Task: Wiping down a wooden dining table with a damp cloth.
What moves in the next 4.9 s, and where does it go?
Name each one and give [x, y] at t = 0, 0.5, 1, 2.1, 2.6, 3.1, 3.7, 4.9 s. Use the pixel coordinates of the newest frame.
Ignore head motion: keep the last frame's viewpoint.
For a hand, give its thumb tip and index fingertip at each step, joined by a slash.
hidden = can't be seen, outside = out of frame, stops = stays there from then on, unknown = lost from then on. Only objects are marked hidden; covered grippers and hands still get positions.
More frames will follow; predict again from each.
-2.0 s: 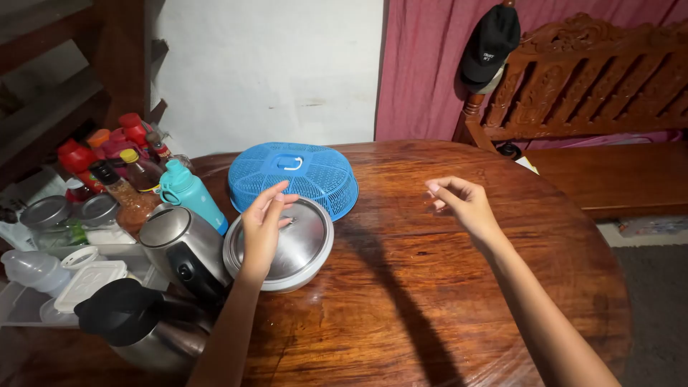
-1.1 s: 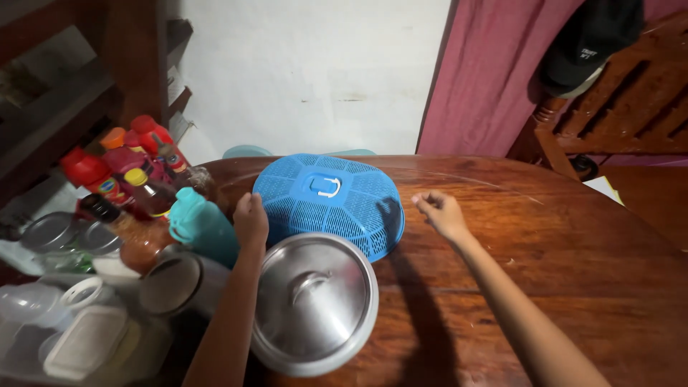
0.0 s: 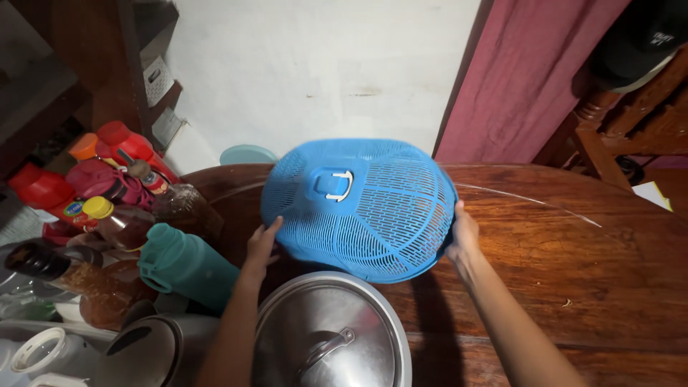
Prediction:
blue plastic mesh food cover: [358, 209] [402, 166] [430, 164] outside outside outside outside hidden
left hand: [279, 219]/[273, 222] [249, 163]/[270, 169] [227, 69]/[250, 77] unknown
right hand: [461, 202]/[441, 202] [525, 189]/[511, 184] [570, 190]/[554, 184] [481, 133]/[461, 125] unknown

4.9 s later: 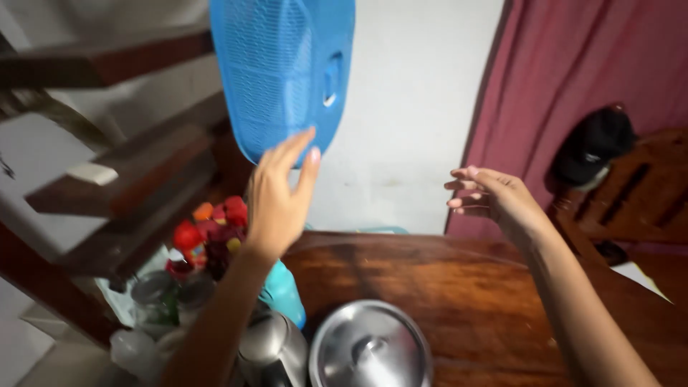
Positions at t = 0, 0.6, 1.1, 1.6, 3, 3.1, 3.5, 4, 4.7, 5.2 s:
metal bowl with steel lid: [370, 348] [370, 348] [365, 356] [365, 355] [333, 260] stops
round cork trivet: hidden hidden hidden hidden [369, 369] [369, 369] [369, 369] [367, 384] [423, 374] [423, 374]
left hand: [313, 152]/[309, 131] [338, 306]/[335, 285] [342, 381]/[306, 375] outside [318, 290]/[302, 292] [317, 290]/[301, 293] [330, 328]/[319, 325] outside [383, 359]/[368, 342] outside
right hand: [472, 166]/[455, 174] [441, 296]/[434, 296] [414, 380]/[425, 373] [409, 384]/[408, 372] [361, 277]/[362, 272] [360, 276]/[361, 271] [375, 320]/[375, 323] [395, 373]/[398, 359] [410, 364]/[412, 348] outside

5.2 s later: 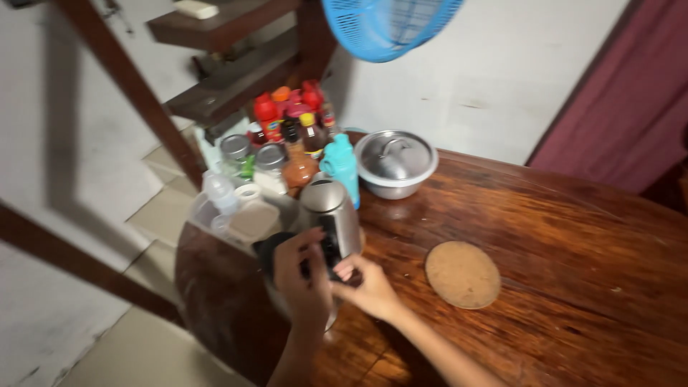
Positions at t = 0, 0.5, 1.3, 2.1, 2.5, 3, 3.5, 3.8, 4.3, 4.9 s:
steel thermos jug with black top: [277, 269] [272, 281] [188, 244] [192, 250] stops
left hand: [318, 247]/[316, 231] [291, 315]/[245, 296] [219, 272]/[209, 265] [321, 271]/[305, 237] [311, 261]/[294, 230] [350, 255]/[358, 253] [402, 288]/[410, 283] [414, 302]/[419, 295] [279, 353]/[296, 308] outside
right hand: [332, 288]/[337, 275] [281, 277]/[285, 281] [200, 247]/[205, 255] [313, 244]/[349, 225] [299, 237]/[341, 222] [420, 268]/[416, 266] [520, 305]/[520, 324] [518, 305]/[520, 325] [409, 296]/[382, 280] outside

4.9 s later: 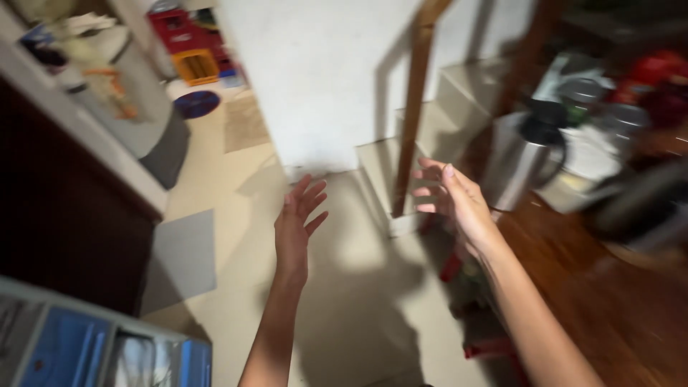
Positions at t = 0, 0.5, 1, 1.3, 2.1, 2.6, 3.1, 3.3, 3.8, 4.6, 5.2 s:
left hand: [288, 193]/[309, 176] [192, 112]/[214, 108] [120, 91]/[142, 92] [104, 63]/[126, 68] outside/[138, 1] outside outside outside outside outside outside
right hand: [449, 165]/[423, 161] [307, 84]/[299, 89] [222, 53]/[221, 62] [190, 40]/[190, 50] outside outside outside outside outside outside outside

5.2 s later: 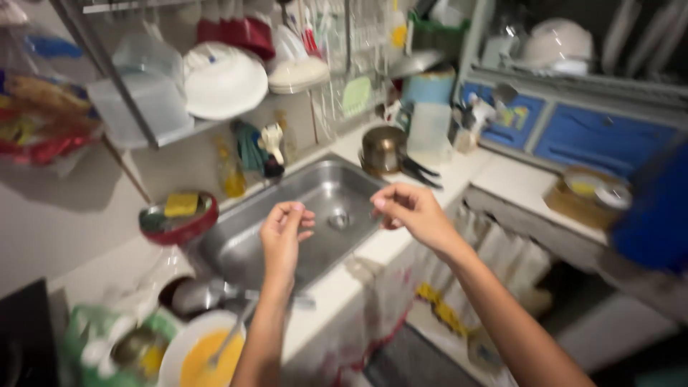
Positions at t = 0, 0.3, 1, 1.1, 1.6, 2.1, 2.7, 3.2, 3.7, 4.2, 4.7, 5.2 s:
teal cleaning cloth: [248, 145] [248, 145] [248, 145] [248, 145] [247, 141] [346, 129] [353, 152] [351, 140] [336, 148] [328, 158] [326, 160] [338, 149]
left hand: [298, 205]/[305, 207] [294, 169]/[297, 169] [249, 149]/[244, 147] [247, 150]/[242, 148] [248, 151]/[245, 148] [326, 137]/[314, 131] [345, 157]/[345, 153] [335, 182]/[333, 173] [299, 170]/[291, 172] [309, 158]/[302, 163] [281, 184]/[277, 185] [325, 187]/[290, 173]
right hand: [380, 202]/[375, 205] [349, 160]/[346, 165] [269, 148]/[264, 139] [264, 151]/[257, 137] [259, 128]/[255, 127] [333, 117]/[328, 122] [350, 138]/[345, 136] [344, 112]/[342, 113] [353, 116]/[356, 117] [325, 138]/[328, 136] [345, 129]/[346, 131] [329, 137]/[320, 138]

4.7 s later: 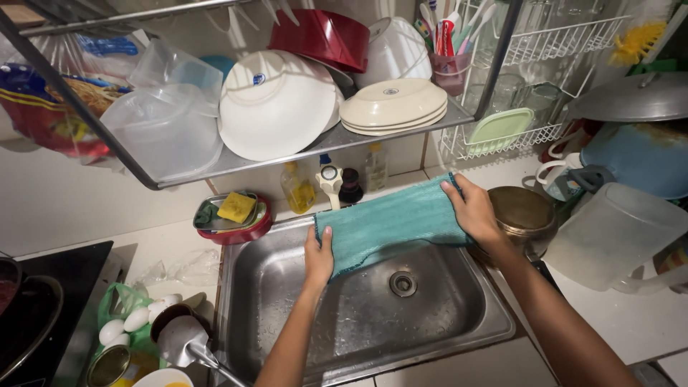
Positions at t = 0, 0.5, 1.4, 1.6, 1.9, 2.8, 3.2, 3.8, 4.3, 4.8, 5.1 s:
teal cleaning cloth: [391, 224] [402, 224] [385, 242] [377, 242] [368, 247] [340, 240] [340, 242] [336, 256] [312, 323] outside outside
left hand: [327, 226]/[327, 222] [376, 257]/[343, 216] [371, 247]/[347, 217] [362, 250]/[354, 215] [349, 242]/[349, 232] [323, 235]/[336, 235] [326, 235]/[335, 236] [319, 252]/[322, 251] [288, 300]/[289, 301] outside unknown
right hand: [444, 183]/[448, 183] [405, 195]/[395, 190] [399, 232]/[404, 211] [395, 246]/[387, 217] [379, 237]/[379, 229] [335, 201]/[307, 179] [317, 197]/[315, 178] [347, 250]/[336, 256] [312, 305]/[305, 308] outside outside

